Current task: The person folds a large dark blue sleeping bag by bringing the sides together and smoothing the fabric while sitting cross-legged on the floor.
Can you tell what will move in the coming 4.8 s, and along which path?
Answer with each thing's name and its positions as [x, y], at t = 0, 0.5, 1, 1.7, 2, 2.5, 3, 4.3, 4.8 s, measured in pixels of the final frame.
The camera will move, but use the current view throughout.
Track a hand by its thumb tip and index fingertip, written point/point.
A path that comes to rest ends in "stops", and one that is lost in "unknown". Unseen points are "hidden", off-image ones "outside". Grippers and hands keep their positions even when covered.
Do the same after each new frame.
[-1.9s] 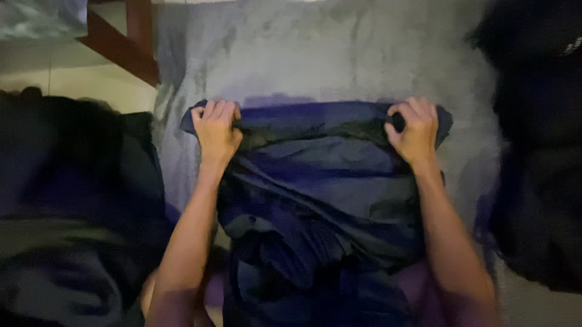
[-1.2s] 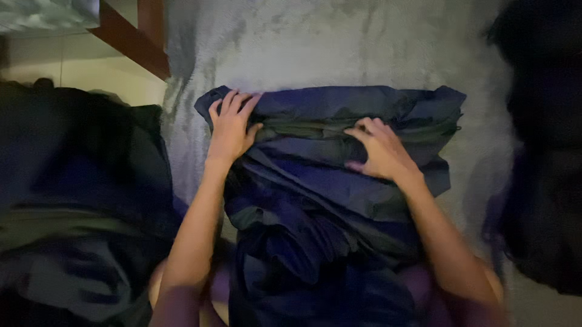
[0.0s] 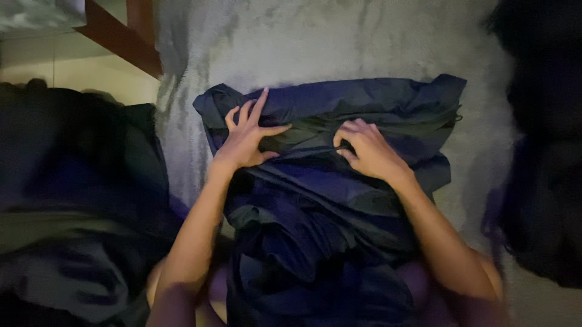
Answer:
dark blue sleeping bag: [327, 193] [328, 192] [323, 190] [326, 198] [326, 200] [320, 203] [315, 206] [327, 199] [323, 206]
left hand: [277, 153]/[289, 127] [282, 157]/[287, 125] [273, 141]/[278, 134] [271, 155]/[266, 148] [265, 156]/[261, 145] [223, 144]/[208, 132] [243, 116]/[231, 120] [201, 106]/[214, 108] [213, 110]/[216, 127]
right hand: [341, 155]/[341, 151] [337, 168]/[336, 139] [357, 181]/[370, 161] [388, 142]/[405, 146] [272, 121]/[272, 94] [281, 131]/[269, 109] [288, 131]/[281, 119] [444, 105]/[446, 111] [420, 121]/[415, 130]

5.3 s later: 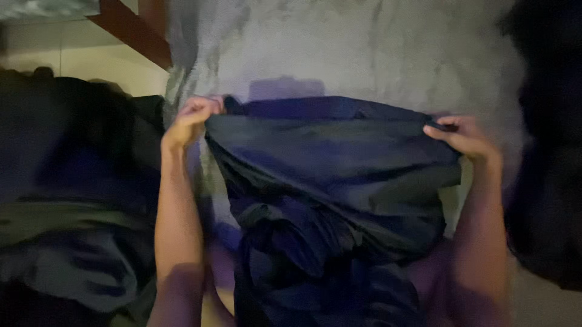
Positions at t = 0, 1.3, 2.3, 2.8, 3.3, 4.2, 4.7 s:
dark blue sleeping bag: [332, 200] [335, 198] [335, 195] [333, 196] [333, 196] [334, 175] [334, 170]
left hand: [213, 110]/[210, 122] [245, 126]/[226, 133] [236, 92]/[227, 108] [249, 141]/[232, 117] [236, 95]/[220, 110] [224, 52]/[222, 53] [247, 150]/[218, 144]
right hand: [423, 129]/[430, 125] [431, 93]/[433, 106] [440, 94]/[451, 111] [429, 108]/[436, 106] [425, 106]/[425, 118] [443, 67]/[454, 58] [425, 147]/[465, 147]

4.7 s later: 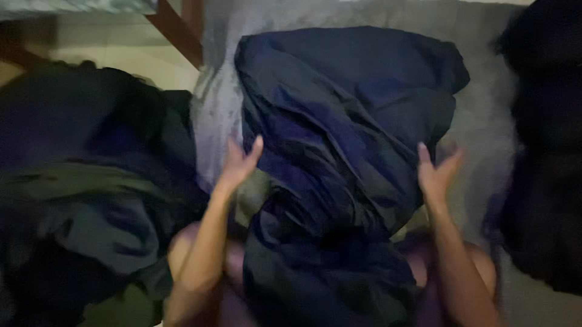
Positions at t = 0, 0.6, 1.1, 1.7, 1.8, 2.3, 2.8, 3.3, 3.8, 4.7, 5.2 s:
dark blue sleeping bag: [338, 163] [339, 179] [344, 166] [345, 162] [345, 161] [346, 164] [352, 160] [339, 146] [349, 144] [335, 158] [326, 173]
left hand: [263, 140]/[236, 136] [264, 151]/[252, 152] [288, 148]/[260, 143] [282, 141]/[273, 140] [273, 140]/[264, 137] [266, 128]/[257, 126] [272, 133]/[270, 141] [273, 133]/[261, 135] [253, 111]/[252, 116] [248, 97]/[248, 113] [250, 104]/[254, 114]
right hand: [421, 146]/[457, 149] [408, 149]/[430, 159] [412, 146]/[440, 148] [376, 163]/[387, 144] [394, 151]/[402, 140] [406, 151]/[418, 144] [255, 126]/[251, 114] [273, 81]/[275, 74] [274, 89]/[276, 84] [276, 121]/[282, 119] [282, 131]/[298, 124]

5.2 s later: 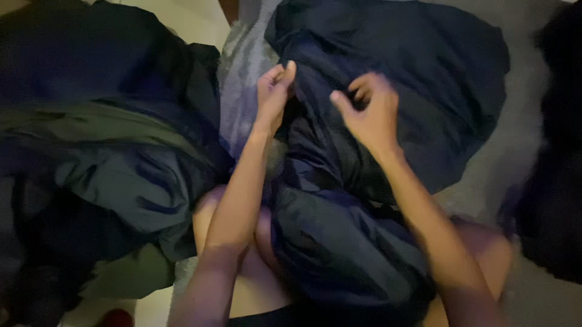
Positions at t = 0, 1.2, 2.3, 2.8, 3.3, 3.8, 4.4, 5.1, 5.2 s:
dark blue sleeping bag: [368, 145] [378, 155] [373, 165] [370, 161] [368, 141] [368, 157] [380, 183] [390, 207] [389, 209]
left hand: [293, 66]/[294, 77] [348, 125]/[335, 113] [346, 118]/[339, 143] [344, 123]/[322, 144] [279, 90]/[289, 107] [337, 168]/[329, 188] [337, 162]/[303, 158] [356, 214]/[332, 202] [330, 193]/[324, 210]
right hand: [333, 95]/[351, 89] [373, 103]/[373, 122] [347, 149]/[370, 124] [376, 57]/[385, 52] [325, 213]/[319, 193] [344, 136]/[358, 157] [337, 117]/[358, 142] [360, 139]/[373, 174] [346, 150]/[359, 163]

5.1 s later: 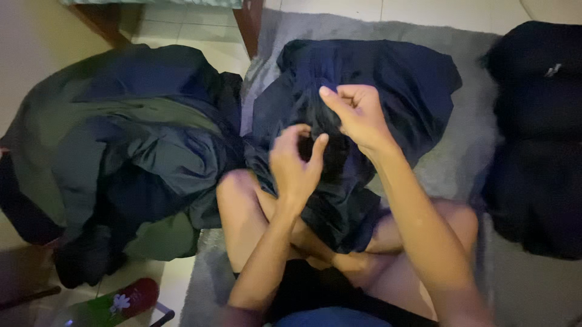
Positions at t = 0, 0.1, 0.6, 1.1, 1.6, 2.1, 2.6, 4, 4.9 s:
dark blue sleeping bag: [346, 132] [345, 131] [349, 122] [354, 128] [350, 135] [355, 127] [356, 129] [349, 121] [357, 169]
left hand: [325, 136]/[310, 130] [308, 123]/[307, 140] [282, 56]/[289, 54] [349, 134]/[329, 123] [304, 85]/[314, 82] [292, 114]/[309, 112] [323, 140]/[326, 145] [312, 145]/[310, 170] outside/[304, 322]
right hand: [324, 90]/[335, 113] [314, 90]/[323, 101] [324, 109]/[334, 107] [340, 85]/[355, 93] [327, 125]/[320, 108] [327, 122]/[338, 120] [343, 98]/[341, 106] [333, 124]/[335, 143] [407, 270]/[365, 221]

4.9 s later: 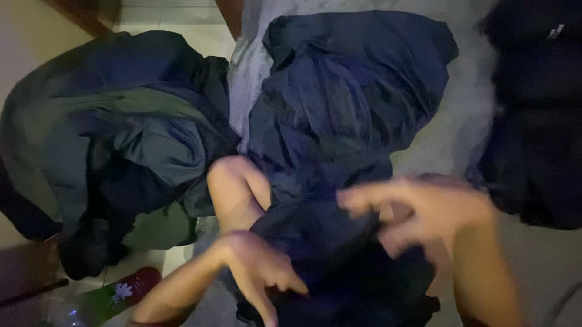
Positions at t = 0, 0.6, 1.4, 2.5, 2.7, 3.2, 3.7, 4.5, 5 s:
dark blue sleeping bag: [336, 150] [344, 144] [335, 148] [337, 112] [334, 94] [333, 103] [334, 113] [343, 108] [346, 112]
left hand: outside/[288, 303] [320, 242]/[327, 249] [266, 139]/[249, 155] [276, 73]/[266, 77] [256, 30]/[259, 27] [286, 111]/[271, 113] [284, 103]/[277, 112] [298, 102]/[286, 78] [300, 98]/[294, 75]
right hand: [387, 249]/[346, 203] [388, 283]/[355, 263] [410, 128]/[412, 136] [439, 44]/[448, 45] [446, 14]/outside [372, 98]/[387, 105] [380, 79]/[386, 93] [386, 95]/[398, 65] [374, 113]/[380, 88]

